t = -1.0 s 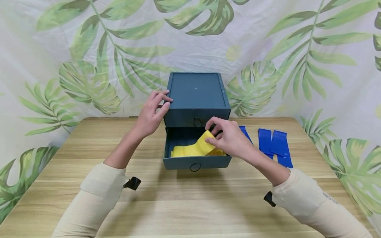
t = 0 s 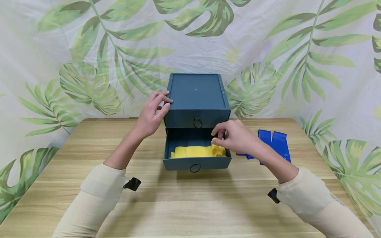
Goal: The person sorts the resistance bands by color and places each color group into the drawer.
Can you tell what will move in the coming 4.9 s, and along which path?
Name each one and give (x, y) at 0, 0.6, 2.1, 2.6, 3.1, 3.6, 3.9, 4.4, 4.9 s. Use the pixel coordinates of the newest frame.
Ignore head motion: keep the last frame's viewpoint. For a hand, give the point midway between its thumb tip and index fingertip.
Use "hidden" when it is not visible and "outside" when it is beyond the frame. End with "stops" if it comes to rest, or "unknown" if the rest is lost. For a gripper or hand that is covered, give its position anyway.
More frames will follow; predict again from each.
teal drawer with loop handle: (196, 159) (195, 159) (194, 135) stops
yellow drawer with loop handle: hidden hidden (190, 148) (191, 148) (191, 149) (196, 162) (196, 165) stops
right hand: (205, 140) (188, 172) (191, 143) (187, 153) (188, 156) (191, 180) (193, 188) (220, 148) (232, 131)

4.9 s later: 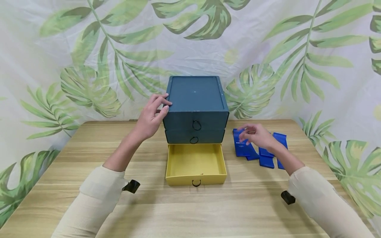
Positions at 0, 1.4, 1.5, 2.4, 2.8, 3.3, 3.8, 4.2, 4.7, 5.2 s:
blue resistance band: (243, 147) (240, 136) (241, 134) (208, 143) (185, 153) (179, 162) (195, 168) stops
right hand: (232, 132) (234, 121) (235, 118) (213, 131) (180, 144) (177, 155) (204, 164) (212, 158) (243, 130) (254, 129)

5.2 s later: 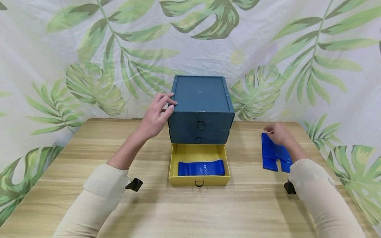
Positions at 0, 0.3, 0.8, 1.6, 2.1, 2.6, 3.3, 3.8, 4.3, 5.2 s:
blue resistance band: (268, 151) (268, 151) (267, 149) (255, 137) hidden (211, 143) (177, 150) (196, 166) stops
right hand: (258, 131) (260, 134) (261, 131) (250, 119) (238, 125) (208, 132) (176, 141) (198, 156) (208, 160) (261, 134)

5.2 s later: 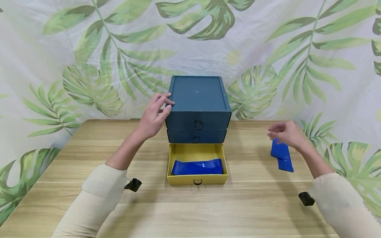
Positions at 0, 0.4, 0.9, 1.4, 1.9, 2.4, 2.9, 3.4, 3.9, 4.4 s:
blue resistance band: (282, 154) (282, 154) (281, 153) (281, 152) (274, 138) (259, 133) (249, 132) (239, 138) (215, 148) (183, 154)
right hand: (258, 133) (269, 132) (270, 135) (273, 135) (271, 125) (256, 118) (249, 118) (238, 122) (210, 128) (182, 143)

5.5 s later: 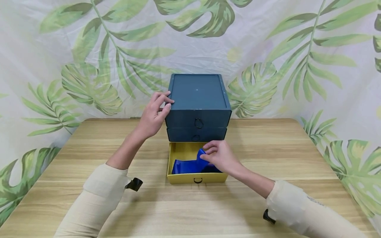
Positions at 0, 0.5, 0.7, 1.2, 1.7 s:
yellow drawer with loop handle: (197, 165) (197, 165) (197, 165) (197, 164) (195, 157)
right hand: (195, 153) (205, 157) (200, 166) (189, 183) (189, 167)

